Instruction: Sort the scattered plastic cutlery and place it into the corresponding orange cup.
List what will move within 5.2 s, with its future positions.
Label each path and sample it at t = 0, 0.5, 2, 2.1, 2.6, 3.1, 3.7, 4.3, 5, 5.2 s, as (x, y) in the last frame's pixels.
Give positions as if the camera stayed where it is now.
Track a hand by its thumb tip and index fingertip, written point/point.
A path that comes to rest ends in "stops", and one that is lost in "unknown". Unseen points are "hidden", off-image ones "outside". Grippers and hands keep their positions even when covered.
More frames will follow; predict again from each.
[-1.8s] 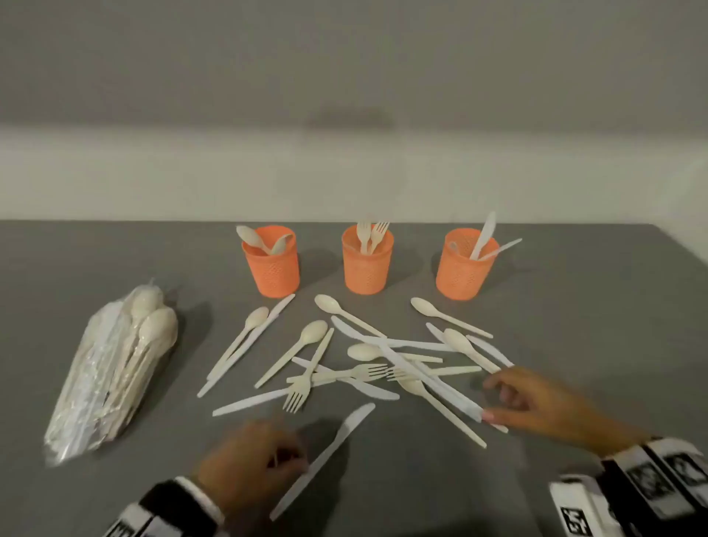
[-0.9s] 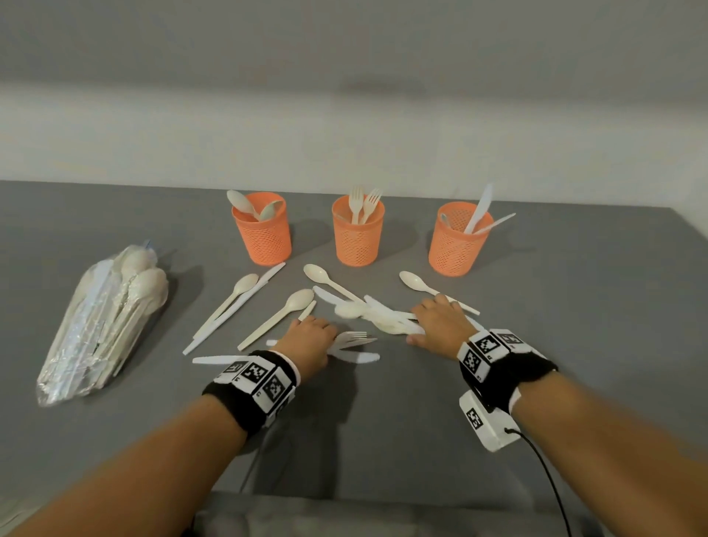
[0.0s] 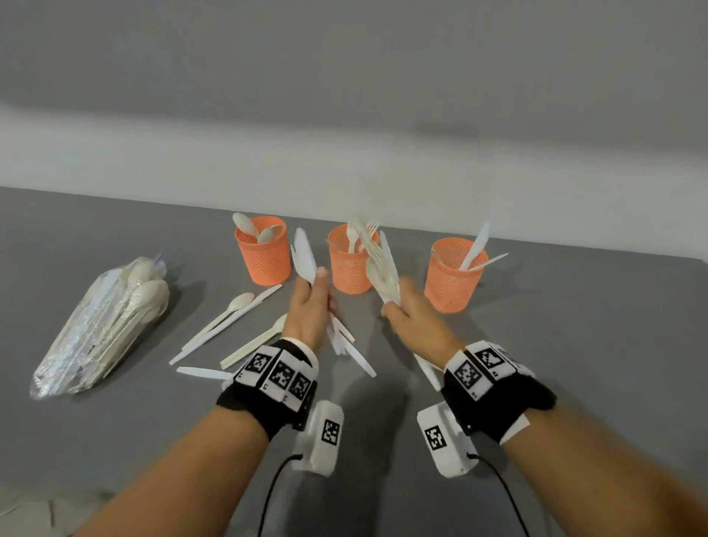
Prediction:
bunch of mixed plastic cutlery: (313, 286) (304, 295) (239, 292) (236, 294) (226, 301) (256, 301) (290, 280) (276, 264) stops
bunch of plastic spoons and knives: hidden hidden (395, 323) (368, 325) (326, 316) (340, 298) hidden hidden hidden hidden
left hand: (326, 267)/(328, 281) (326, 277)/(330, 288) (262, 272)/(254, 280) (259, 273)/(251, 280) (248, 278)/(243, 285) (282, 282)/(269, 293) (313, 268)/(319, 261) (295, 246)/(296, 245) (301, 244)/(305, 247) (298, 240)/(305, 243)
right hand: (387, 300)/(385, 293) (320, 330)/(316, 292) (411, 339)/(414, 332) (387, 337)/(389, 332) (340, 334)/(353, 325) (334, 311)/(332, 312) (298, 302)/(279, 285) (317, 274)/(307, 277) (301, 284)/(307, 294) (313, 283)/(316, 298)

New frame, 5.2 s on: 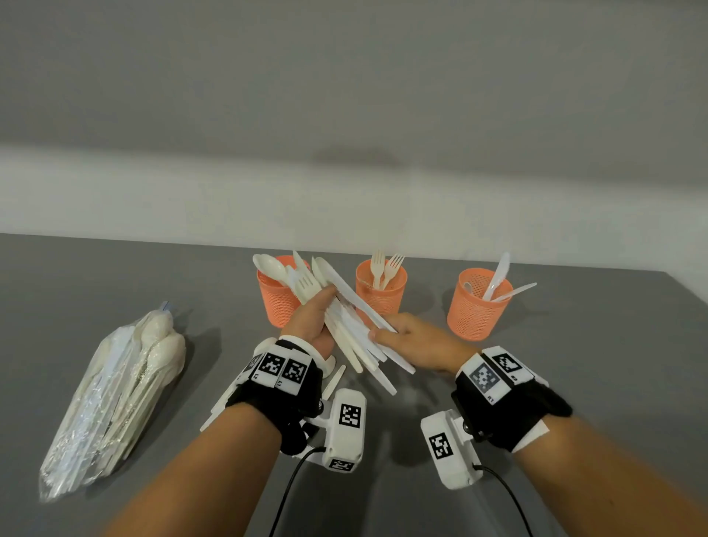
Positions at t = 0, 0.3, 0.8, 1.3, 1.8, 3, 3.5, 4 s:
bunch of mixed plastic cutlery: (327, 310) (328, 307) (326, 297) (330, 294) (345, 311) (349, 300) (348, 301) (344, 294)
bunch of white plastic knives: (365, 312) (370, 320) (399, 340) (407, 354) (526, 214) (484, 274) stops
left hand: (343, 285)/(350, 287) (341, 283)/(347, 287) (339, 275)/(340, 283) (343, 275)/(344, 280) (360, 283)/(365, 293) (359, 281)/(375, 275) (365, 287)/(374, 277) (363, 277)/(381, 276)
right hand: (366, 330)/(365, 344) (365, 338)/(371, 348) (384, 349)/(391, 365) (397, 368)/(395, 369) (502, 220)/(497, 232) (371, 297)/(356, 305) (377, 299)/(367, 300) (364, 309)/(355, 305)

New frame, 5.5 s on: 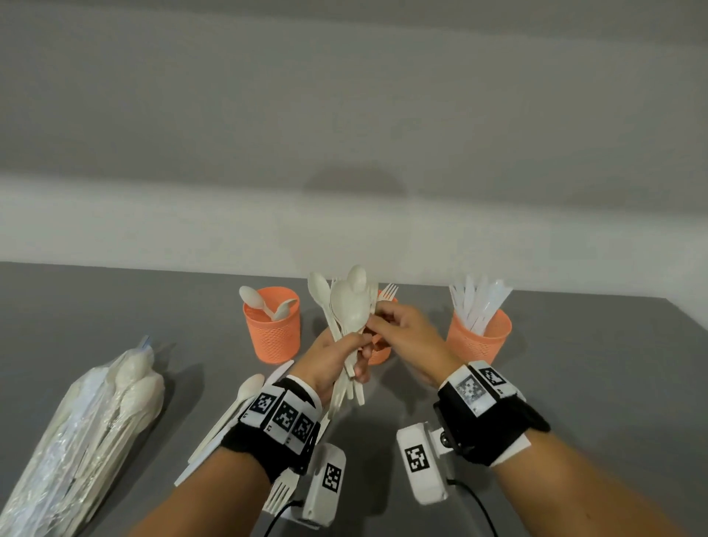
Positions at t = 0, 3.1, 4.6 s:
cream plastic spoon: (227, 415) (242, 395) (255, 479)
white plastic knife: (228, 427) (254, 396) (280, 475)
cream plastic spoon: hidden (289, 431) (346, 422)
cream plastic fork: (304, 460) (304, 460) (348, 428)
white plastic knife: hidden (266, 504) outside
left hand: (374, 335)/(373, 340) (249, 423)/(229, 412) (244, 520)/(244, 483)
right hand: (365, 315)/(363, 327) (415, 501)/(404, 499) (339, 420)/(334, 393)

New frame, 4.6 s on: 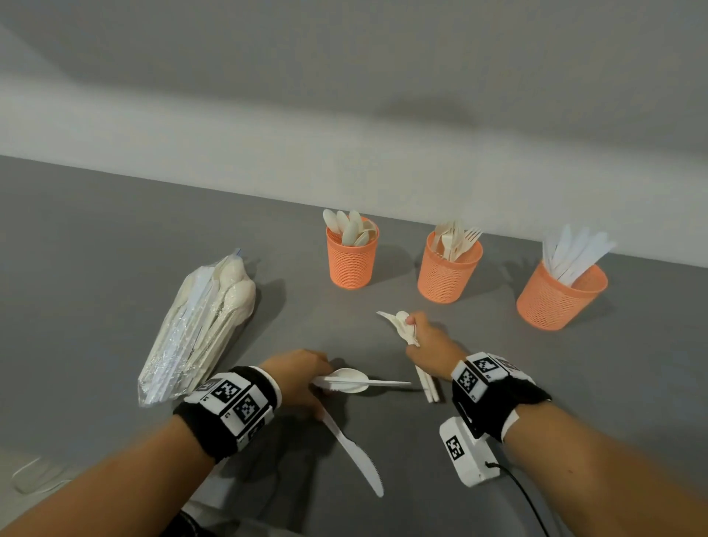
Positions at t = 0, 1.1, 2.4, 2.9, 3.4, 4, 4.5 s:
cream plastic spoon: (337, 381) (388, 285) hidden hidden hidden hidden hidden
white plastic knife: (360, 382) (392, 291) hidden hidden hidden hidden hidden
cream plastic spoon: (416, 352) (420, 302) (432, 288) (424, 274) (440, 277) (431, 283) (429, 278)
cream plastic fork: (420, 357) (424, 309) hidden hidden hidden (440, 290) (440, 284)
white plastic knife: (346, 443) (401, 315) hidden hidden hidden hidden hidden
pair of white plastic knives: hidden hidden (531, 196) (445, 254) (467, 285) (657, 203) (654, 208)
left hand: (325, 412)/(324, 384) (411, 288)/(417, 283) (452, 299)/(447, 294) (461, 285)/(459, 266) (449, 288)/(461, 272) (449, 270)/(463, 272) (448, 256)/(470, 260)
right hand: (413, 347)/(408, 323) (421, 295)/(401, 295) (552, 163)/(531, 166) (432, 259)/(446, 259) (459, 263)/(446, 269) (656, 188)/(650, 197) (654, 183)/(630, 182)

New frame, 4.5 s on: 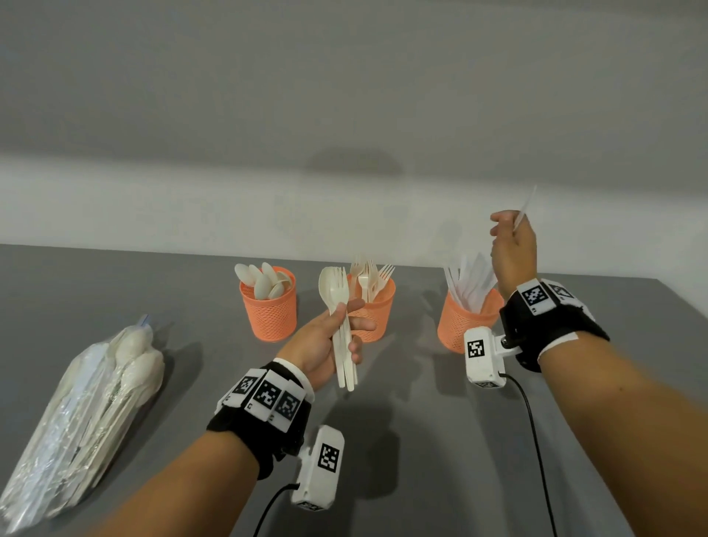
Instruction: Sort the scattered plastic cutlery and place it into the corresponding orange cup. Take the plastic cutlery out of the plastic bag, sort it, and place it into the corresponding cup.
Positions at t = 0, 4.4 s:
clear zip bag of cutlery: (82, 423) (344, 398)
left hand: (346, 301)/(368, 301) (326, 326)/(332, 346)
right hand: (506, 218)/(491, 218) outside

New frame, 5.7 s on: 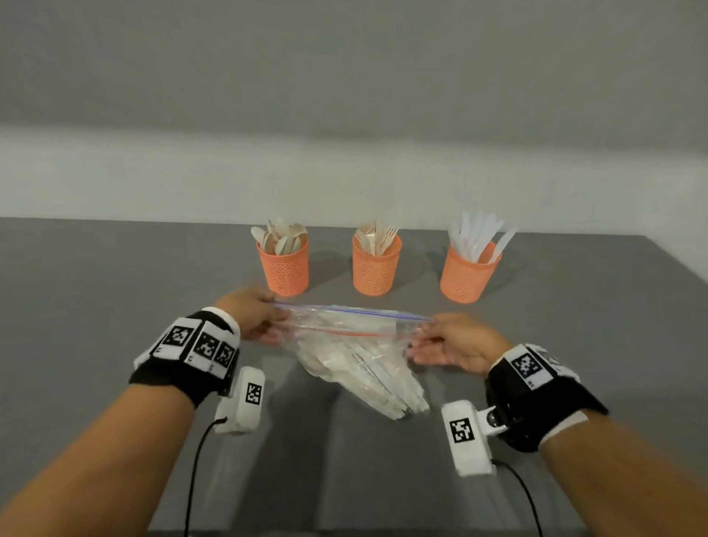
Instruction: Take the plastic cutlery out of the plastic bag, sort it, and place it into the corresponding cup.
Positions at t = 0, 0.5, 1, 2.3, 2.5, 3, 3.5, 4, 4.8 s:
clear zip bag of cutlery: (354, 354) (353, 334) (369, 336) (355, 363) (353, 364) (340, 364) (349, 355) (357, 370) (357, 370)
large bunch of plastic cutlery: hidden hidden hidden (353, 359) (349, 359) (345, 357) (377, 280) (354, 271) (362, 250)
left hand: (284, 314)/(284, 311) (295, 322)/(310, 320) (332, 348)/(327, 276) (325, 402)/(319, 317) (318, 394)/(315, 317) (295, 358)/(299, 310) (300, 348)/(305, 301) (364, 314)/(368, 270) (371, 262)/(394, 267)
right hand: (417, 328)/(416, 331) (415, 316)/(415, 317) (407, 286)/(400, 267) (346, 383)/(341, 351) (347, 388)/(345, 362) (347, 395)/(336, 366) (355, 290)/(359, 268) (331, 265)/(338, 249) (366, 246)/(373, 242)

